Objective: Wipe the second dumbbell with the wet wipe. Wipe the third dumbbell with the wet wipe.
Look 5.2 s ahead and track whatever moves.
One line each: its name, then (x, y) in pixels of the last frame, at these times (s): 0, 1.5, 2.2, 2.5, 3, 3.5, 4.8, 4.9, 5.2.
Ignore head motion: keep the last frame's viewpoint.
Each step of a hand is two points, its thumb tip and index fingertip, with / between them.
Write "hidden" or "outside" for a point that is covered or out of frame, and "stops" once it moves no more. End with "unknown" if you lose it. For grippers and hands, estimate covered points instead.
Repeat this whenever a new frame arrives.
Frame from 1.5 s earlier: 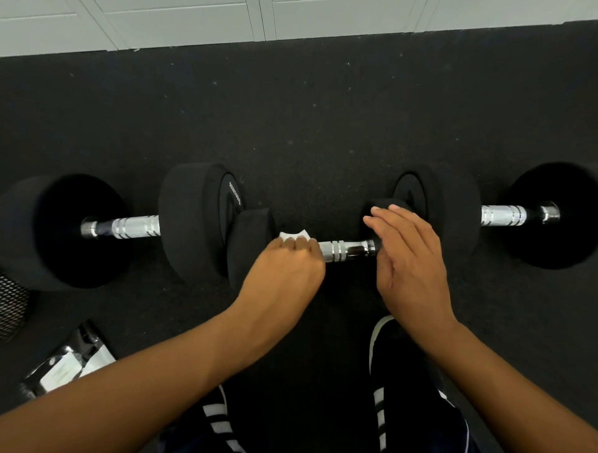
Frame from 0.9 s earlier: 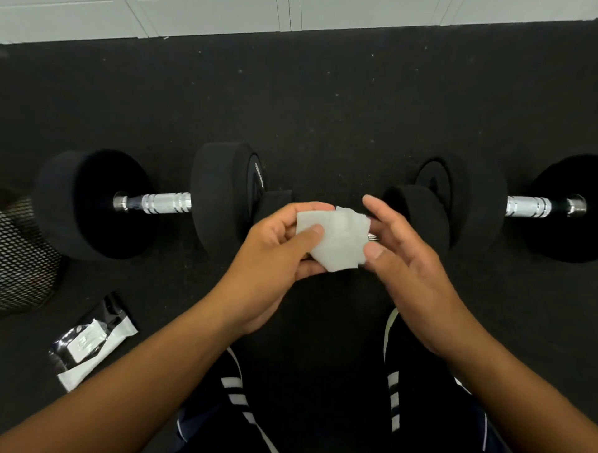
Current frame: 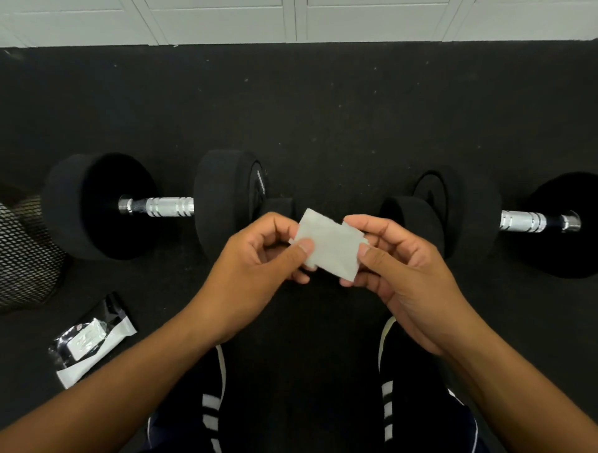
white wet wipe: (330, 244) (120, 197) (125, 197) (126, 190) (134, 191) (142, 191) (154, 200) (139, 208) (126, 238)
left hand: (306, 248)/(307, 244) (86, 225)/(69, 183) (88, 228)/(67, 182) (86, 226)/(66, 178) (86, 223)/(67, 176) (89, 224)/(69, 179) (97, 230)/(75, 183) (110, 236)/(86, 184) (131, 242)/(122, 218)
right hand: (361, 248)/(348, 223) (138, 227)/(129, 210) (135, 228)/(121, 195) (137, 213)/(129, 188) (147, 209)/(140, 184) (160, 207)/(154, 185) (168, 236)/(153, 199) (158, 232)/(141, 194) (155, 233)/(120, 211)

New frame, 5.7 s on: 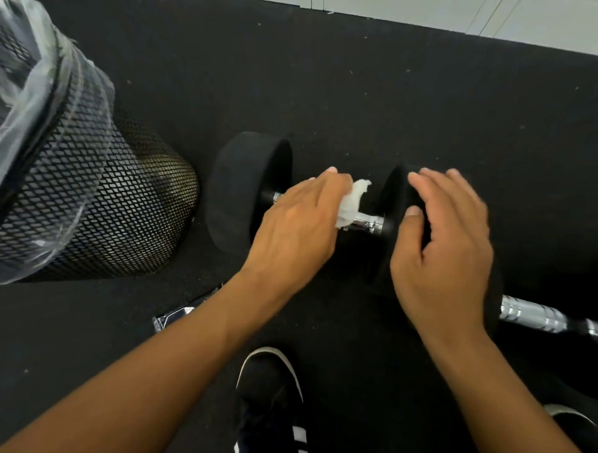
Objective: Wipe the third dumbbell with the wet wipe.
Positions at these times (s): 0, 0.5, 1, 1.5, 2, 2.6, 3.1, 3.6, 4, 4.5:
white wet wipe: (352, 201) (377, 214) (379, 210) (375, 215) (304, 205) (317, 259) (324, 287) (331, 313) (311, 290) (305, 244)
left hand: (331, 211)/(341, 190) (360, 237)/(363, 193) (371, 247)/(371, 202) (365, 258)/(372, 214) (313, 233)/(293, 183) (299, 278)/(309, 234) (331, 226)/(343, 205) (320, 314)/(339, 306) (287, 275)/(312, 277) (240, 195)/(245, 148)
right hand: (418, 211)/(418, 177) (421, 208)/(426, 175) (420, 208)/(423, 175) (422, 211)/(423, 177) (423, 210)/(424, 178) (422, 209)/(423, 177) (421, 210)/(423, 177) (422, 209)/(419, 180) (303, 300)/(351, 268) (304, 253)/(306, 243)

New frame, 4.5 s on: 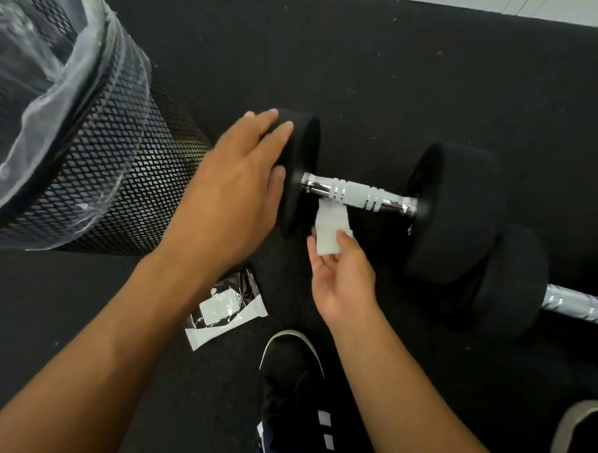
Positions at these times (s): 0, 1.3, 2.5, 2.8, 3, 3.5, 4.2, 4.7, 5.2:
white wet wipe: (332, 226) (341, 217) (371, 196) (362, 232) (351, 240) (330, 242) (386, 228) (385, 220) (384, 214)
left hand: (275, 167)/(281, 120) (278, 185)/(275, 132) (277, 184)/(277, 132) (279, 186)/(277, 132) (327, 225)/(302, 183) (327, 248)/(331, 243) (378, 240)/(391, 216) (387, 237)/(395, 217) (379, 238)/(389, 215)
right hand: (332, 234)/(332, 226) (340, 226)/(342, 208) (364, 215)/(377, 193) (359, 252)/(368, 226) (354, 255)/(353, 232) (365, 264)/(370, 241) (456, 176)/(442, 150) (454, 177)/(445, 148) (453, 179)/(445, 153)

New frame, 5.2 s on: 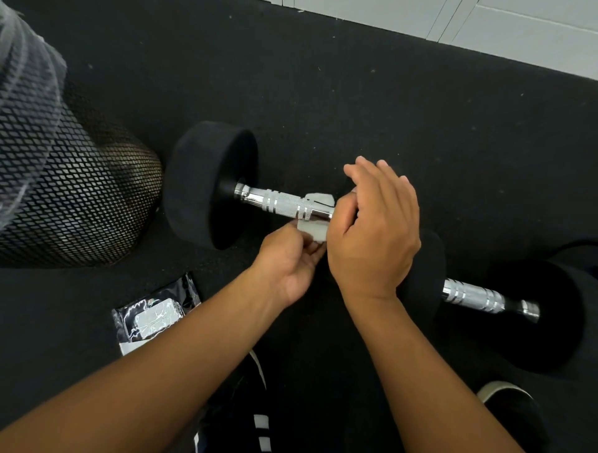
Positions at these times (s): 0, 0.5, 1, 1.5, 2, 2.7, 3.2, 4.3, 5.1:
white wet wipe: (316, 220) (315, 220) (294, 182) (300, 196) (292, 194) (325, 218) (255, 216) (279, 159) (257, 170)
left hand: (311, 244)/(321, 222) (311, 241)/(323, 221) (254, 221)/(278, 174) (264, 226)/(284, 182) (269, 233)/(263, 180) (312, 258)/(325, 227) (253, 221)/(261, 205) (251, 175)/(277, 161) (209, 218)/(217, 167)
right hand: (363, 190)/(358, 166) (364, 191)/(356, 168) (364, 192)/(357, 167) (363, 191)/(356, 167) (364, 189)/(357, 166) (361, 192)/(354, 169) (361, 191)/(352, 169) (355, 198)/(343, 172) (271, 196)/(259, 184)

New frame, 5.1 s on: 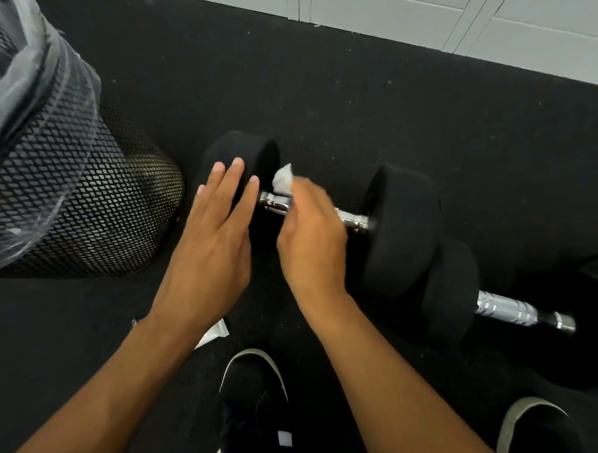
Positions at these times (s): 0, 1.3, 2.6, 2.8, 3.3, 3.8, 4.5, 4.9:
white wet wipe: (284, 180) (282, 189) (358, 201) (295, 182) (276, 196) (280, 197) (299, 188) (288, 227)
right hand: (298, 206)/(285, 194) (281, 227)/(277, 194) (362, 228)/(339, 202) (308, 222)/(294, 190) (279, 225)/(272, 201) (285, 224)/(278, 203) (307, 214)/(301, 198) (297, 255)/(288, 221)

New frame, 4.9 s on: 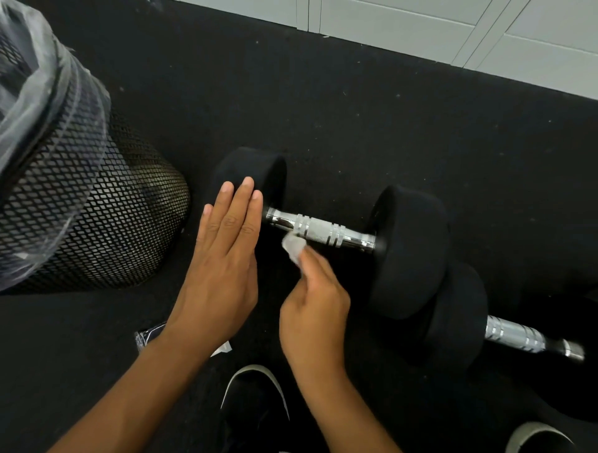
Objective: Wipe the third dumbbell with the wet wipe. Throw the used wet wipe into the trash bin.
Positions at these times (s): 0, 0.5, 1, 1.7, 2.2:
white wet wipe: (294, 247) (317, 245) (287, 244) (308, 251) (257, 251)
left hand: (238, 247)/(250, 190) (243, 243)/(252, 188) (246, 244)/(253, 192) (290, 253)/(296, 237) (252, 260)/(260, 242)
right hand: (303, 275)/(294, 240) (311, 254)/(323, 248) (290, 266)/(292, 239) (332, 252)/(319, 231) (260, 263)/(267, 231)

